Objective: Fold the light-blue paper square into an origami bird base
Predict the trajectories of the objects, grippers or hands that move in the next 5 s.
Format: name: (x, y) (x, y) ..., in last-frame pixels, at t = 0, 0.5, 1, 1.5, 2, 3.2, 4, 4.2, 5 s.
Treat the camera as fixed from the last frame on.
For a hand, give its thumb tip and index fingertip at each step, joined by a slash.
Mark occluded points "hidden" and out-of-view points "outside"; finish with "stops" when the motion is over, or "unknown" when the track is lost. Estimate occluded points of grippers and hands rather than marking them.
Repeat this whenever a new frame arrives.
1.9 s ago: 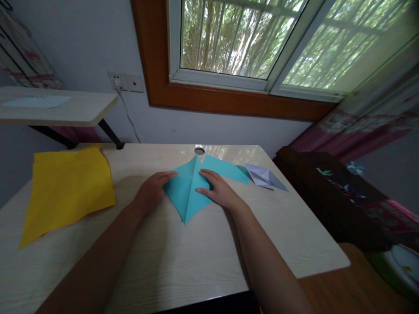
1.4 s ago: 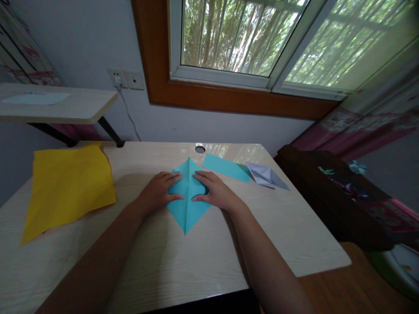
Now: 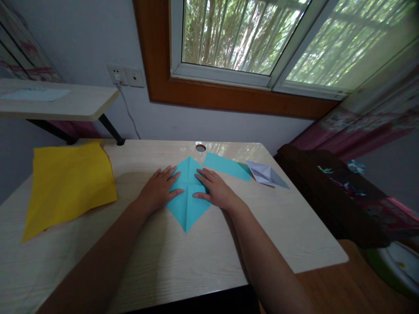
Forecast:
light-blue creased paper square: (189, 188) (185, 191) (189, 195) (191, 197) (191, 199) (194, 200) (187, 196) (187, 197) (194, 185)
left hand: (182, 191)/(181, 174) (172, 174)/(171, 165) (175, 176)/(175, 165) (176, 175)/(175, 165) (178, 178)/(178, 169) (180, 188)/(176, 164) (172, 174)/(168, 156) stops
right hand: (195, 198)/(194, 175) (192, 204)/(190, 175) (196, 181)/(199, 166) (195, 178)/(201, 167) (193, 181)/(198, 168) (199, 173)/(202, 164) (201, 172)/(201, 164) (203, 171)/(200, 166) (217, 165)/(216, 161)

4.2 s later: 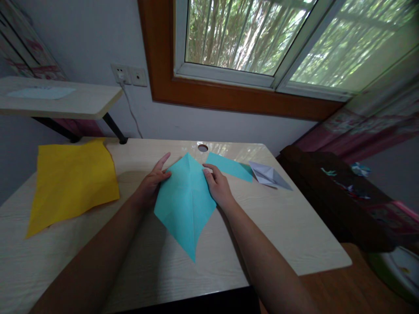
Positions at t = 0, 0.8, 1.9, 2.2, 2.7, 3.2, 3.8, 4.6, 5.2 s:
light-blue creased paper square: (189, 196) (196, 185) (196, 183) (192, 182) (187, 179) (188, 182) (187, 184) (186, 188) (187, 191)
left hand: (175, 173)/(169, 156) (175, 175)/(169, 154) (175, 182)/(180, 178) (172, 176)/(176, 174) (171, 173)/(173, 171) (180, 182)/(183, 175) (183, 180)/(187, 173) (187, 182)/(188, 183) (186, 182)/(184, 180)
right hand: (205, 171)/(202, 166) (219, 165)/(218, 161) (214, 168)/(216, 161) (202, 180)/(201, 164) (194, 190)/(196, 167) (196, 185)/(190, 177) (195, 182)/(190, 175) (194, 185)/(190, 184) (192, 188)/(189, 188)

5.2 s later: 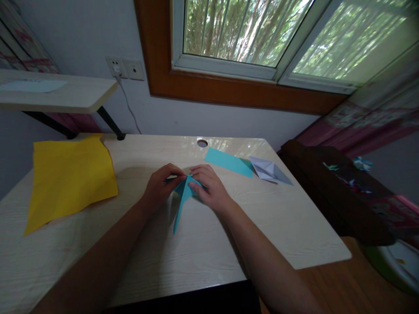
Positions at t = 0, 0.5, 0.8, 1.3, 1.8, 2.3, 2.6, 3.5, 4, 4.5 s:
light-blue creased paper square: (186, 187) (188, 179) (187, 181) (188, 181) (189, 181) (188, 183) (189, 183) (188, 184) (189, 177) (194, 162)
left hand: (185, 177)/(183, 176) (181, 174)/(181, 173) (181, 176)/(182, 174) (182, 184)/(186, 174) (180, 187)/(182, 172) (179, 190)/(181, 172) (178, 189)/(180, 173) (183, 181)/(186, 179) (173, 172)/(176, 169) (154, 157)/(156, 158)
right hand: (191, 184)/(188, 183) (198, 176)/(195, 175) (200, 174)/(198, 169) (190, 194)/(189, 177) (198, 193)/(196, 171) (199, 193)/(196, 172) (202, 190)/(197, 175) (193, 181)/(191, 177) (207, 171)/(206, 171) (219, 163)/(218, 164)

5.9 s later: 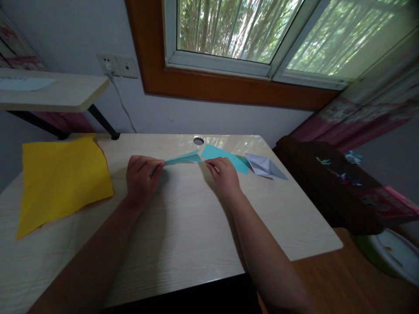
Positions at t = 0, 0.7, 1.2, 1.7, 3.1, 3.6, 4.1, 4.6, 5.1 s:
light-blue creased paper square: (180, 160) (186, 164) (197, 164) (194, 168) (184, 168) (189, 159) (186, 149) (186, 166) (185, 164)
left hand: (164, 165)/(164, 164) (168, 169)/(167, 169) (162, 159)/(170, 158) (174, 172)/(175, 156) (166, 166)/(163, 153) (169, 168)/(166, 154) (161, 163)/(161, 161) (176, 175)/(178, 173) (173, 172)/(178, 171)
right hand: (207, 165)/(204, 163) (193, 173)/(193, 176) (207, 163)/(205, 164) (204, 165)/(206, 169) (205, 168)/(206, 158) (212, 161)/(216, 152) (207, 165)/(210, 154) (193, 175)/(190, 173) (194, 172)/(191, 170)

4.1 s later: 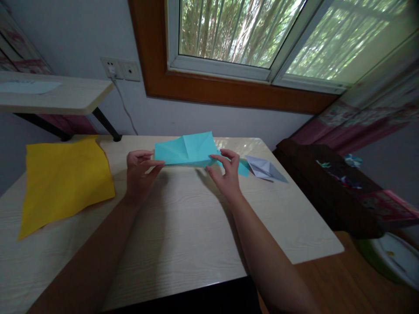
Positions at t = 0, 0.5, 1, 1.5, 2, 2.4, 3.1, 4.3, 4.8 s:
light-blue creased paper square: (187, 152) (187, 168) (186, 166) (188, 163) (187, 166) (187, 166) (182, 169) (185, 175) (185, 180)
left hand: (163, 165)/(163, 163) (177, 177)/(179, 175) (174, 174)/(179, 173) (165, 165)/(167, 165) (145, 156)/(151, 156) (153, 158)/(157, 153) (158, 160)/(159, 152) (169, 169)/(168, 157) (179, 182)/(177, 167)
right hand: (208, 167)/(211, 156) (194, 177)/(191, 175) (195, 174)/(192, 172) (213, 164)/(210, 163) (219, 162)/(214, 160) (218, 162)/(215, 159) (213, 165)/(209, 162) (211, 166)/(206, 164) (194, 185)/(193, 170)

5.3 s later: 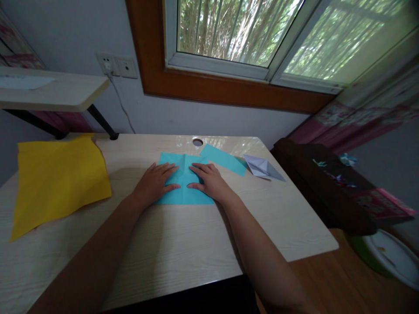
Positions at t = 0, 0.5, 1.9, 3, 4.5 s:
left hand: (179, 187)/(179, 168) (179, 189)/(180, 173) (175, 181)/(172, 169) (175, 184)/(174, 168) (177, 178)/(178, 179)
right hand: (189, 188)/(189, 168) (189, 192)/(188, 171) (197, 179)/(200, 164) (194, 188)/(192, 171) (188, 179)/(186, 180)

